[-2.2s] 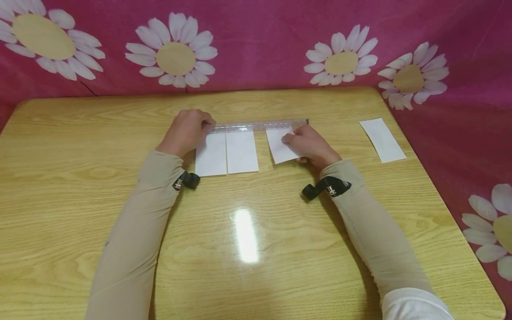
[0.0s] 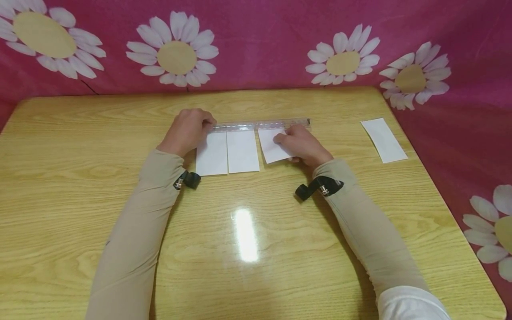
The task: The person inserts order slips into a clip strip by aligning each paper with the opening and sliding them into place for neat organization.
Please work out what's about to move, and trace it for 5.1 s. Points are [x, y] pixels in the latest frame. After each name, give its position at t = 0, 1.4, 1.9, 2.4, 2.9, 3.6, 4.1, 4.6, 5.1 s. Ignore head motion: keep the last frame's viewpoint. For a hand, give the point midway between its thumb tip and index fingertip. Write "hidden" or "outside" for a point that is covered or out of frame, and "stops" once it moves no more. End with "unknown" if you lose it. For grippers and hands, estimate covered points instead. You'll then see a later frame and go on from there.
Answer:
right hand: [279, 144] [275, 145] [279, 146] [285, 152] [296, 151] [326, 135] [342, 125] [359, 123] [372, 131]

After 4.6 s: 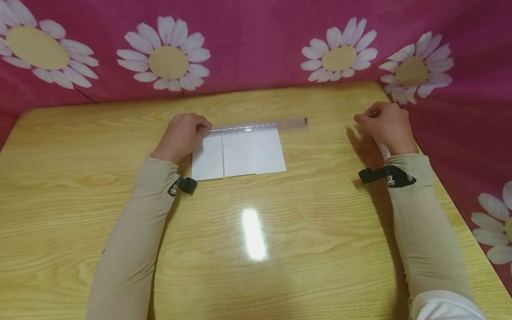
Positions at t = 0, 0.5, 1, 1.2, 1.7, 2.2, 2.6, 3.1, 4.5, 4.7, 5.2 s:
white paper slip: [383, 147] [383, 147] [386, 136] [387, 136] [387, 135] [385, 133] [384, 128] [379, 127] [352, 123] [349, 123] [341, 125]
right hand: [358, 120] [373, 128] [381, 138] [380, 143] [381, 136] [379, 130] [379, 130] [375, 127] [350, 120] [347, 119] [339, 121]

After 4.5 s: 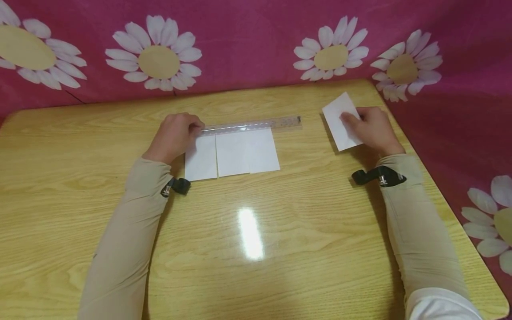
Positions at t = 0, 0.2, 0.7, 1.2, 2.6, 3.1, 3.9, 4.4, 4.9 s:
white paper slip: [343, 122] [341, 122] [332, 124] [327, 126] [319, 133] [316, 135] [312, 137] [310, 138] [307, 138]
right hand: [343, 118] [340, 118] [332, 120] [326, 123] [319, 128] [316, 131] [312, 134] [310, 134] [308, 135]

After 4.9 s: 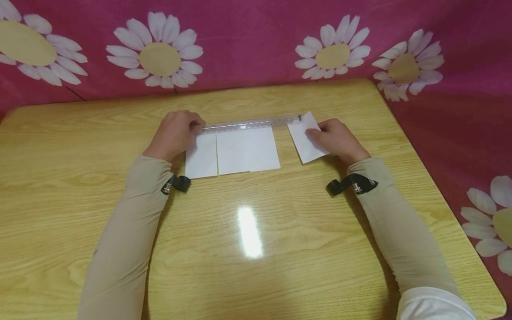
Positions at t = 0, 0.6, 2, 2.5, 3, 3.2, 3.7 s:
white paper slip: [308, 137] [304, 138] [293, 140] [291, 140] [292, 142] [292, 142] hidden
right hand: [308, 134] [305, 136] [299, 141] [298, 141] [300, 143] [300, 145] unknown

